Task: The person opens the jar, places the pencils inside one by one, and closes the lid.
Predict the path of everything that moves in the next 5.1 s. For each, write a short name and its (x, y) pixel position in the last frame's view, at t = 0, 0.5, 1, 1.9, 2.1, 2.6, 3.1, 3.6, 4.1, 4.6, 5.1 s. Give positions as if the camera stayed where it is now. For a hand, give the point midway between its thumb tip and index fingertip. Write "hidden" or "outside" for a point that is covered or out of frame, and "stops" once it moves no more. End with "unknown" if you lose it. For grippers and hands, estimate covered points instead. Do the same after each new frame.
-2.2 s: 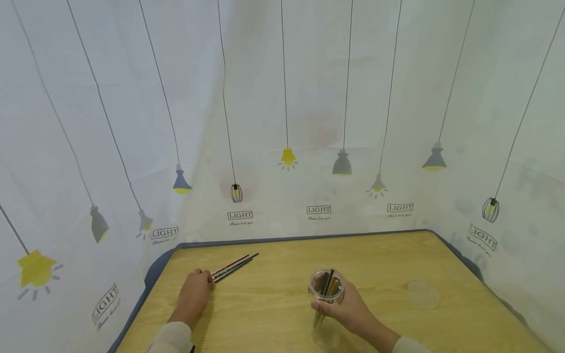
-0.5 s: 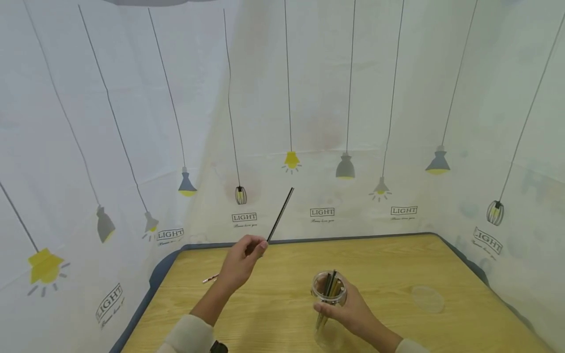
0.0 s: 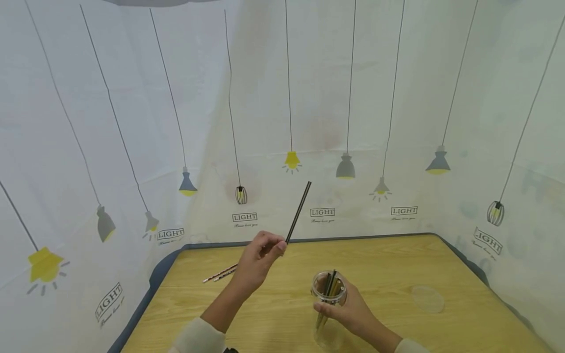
black striped pencil: (297, 216) (321, 220) (327, 237) (329, 292) hidden hidden hidden hidden hidden hidden hidden
left hand: (287, 242) (315, 246) (320, 257) (297, 247) (289, 235) (297, 234) (291, 244) (267, 250) (237, 268) (222, 277) (223, 274)

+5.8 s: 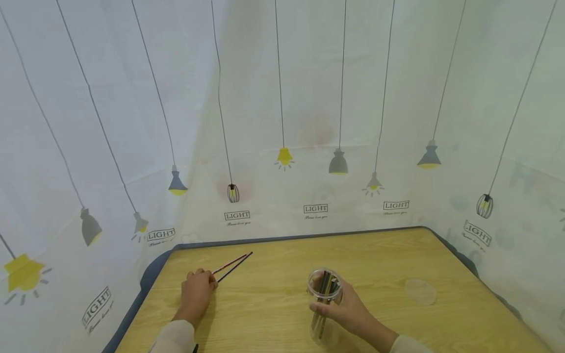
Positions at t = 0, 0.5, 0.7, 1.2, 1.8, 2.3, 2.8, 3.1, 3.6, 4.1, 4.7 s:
dark blue pencil: (232, 269) (238, 271) (239, 271) (241, 272) (246, 248) (268, 223) (300, 221) (316, 226) (327, 237) (328, 282) hidden
left hand: (220, 278) (223, 281) (225, 279) (228, 279) (235, 263) (259, 242) (294, 242) (309, 247) (318, 257) (308, 254) (278, 232)

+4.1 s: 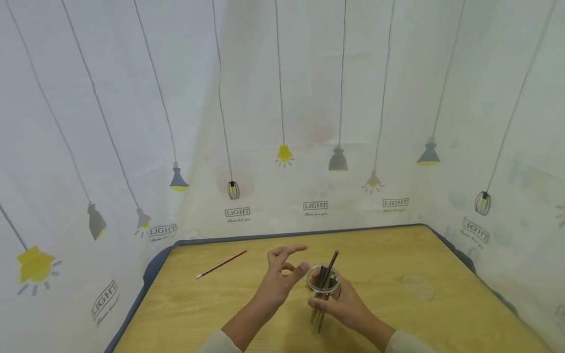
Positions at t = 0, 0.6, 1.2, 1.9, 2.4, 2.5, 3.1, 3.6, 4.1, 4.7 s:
red pencil: (222, 264) (222, 264) (222, 264) (222, 264) (222, 264) (222, 264) (224, 258) (223, 263) (224, 255) (235, 245)
left hand: (307, 249) (278, 229) (275, 235) (260, 245) (240, 257) (234, 260) (214, 269) (217, 272) (218, 266) (243, 249)

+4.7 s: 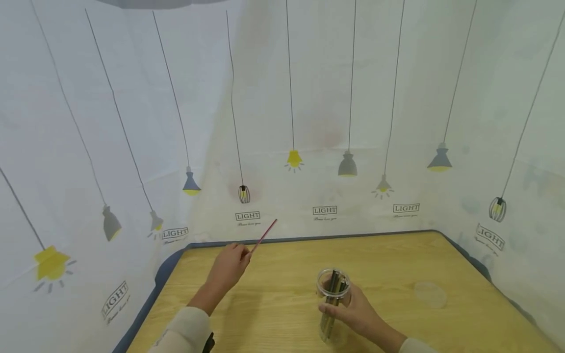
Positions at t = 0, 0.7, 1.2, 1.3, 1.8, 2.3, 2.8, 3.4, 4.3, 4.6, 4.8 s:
red pencil: (262, 238) (289, 221) (300, 222) (303, 222) (313, 222) (313, 220) (322, 223) (323, 236) (327, 282) stops
left hand: (253, 252) (279, 239) (297, 236) (299, 234) (308, 235) (309, 234) (315, 238) (319, 250) (321, 259) (334, 265) (338, 265)
right hand: (321, 287) (320, 288) (320, 288) (320, 288) (320, 288) (320, 288) (320, 288) (318, 288) (322, 288) (323, 292) (334, 293)

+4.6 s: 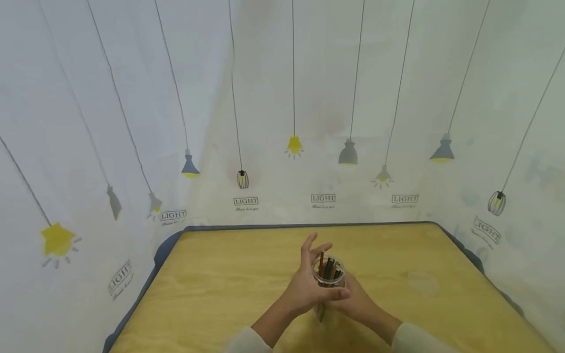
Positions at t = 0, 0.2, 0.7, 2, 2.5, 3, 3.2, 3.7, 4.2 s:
translucent round jar lid: (424, 283) (424, 283) (424, 283) (424, 278) (420, 254) (411, 248) (408, 248) (399, 247) (380, 246)
left hand: (329, 254) (333, 254) (339, 267) stops
right hand: (317, 278) (328, 280) (371, 274) (407, 262) (404, 245) (398, 240) (394, 239) (385, 239) (367, 238)

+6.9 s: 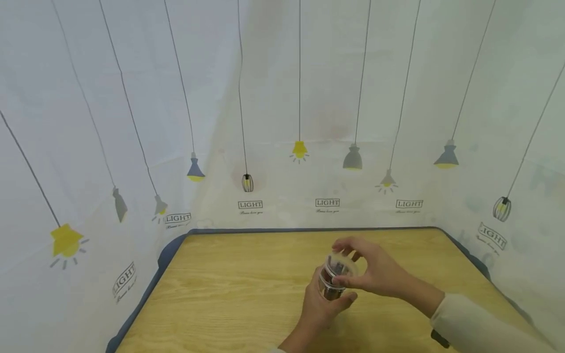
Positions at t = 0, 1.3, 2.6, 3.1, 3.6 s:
right hand: (331, 260) (322, 267) (320, 265) (321, 260) (319, 267)

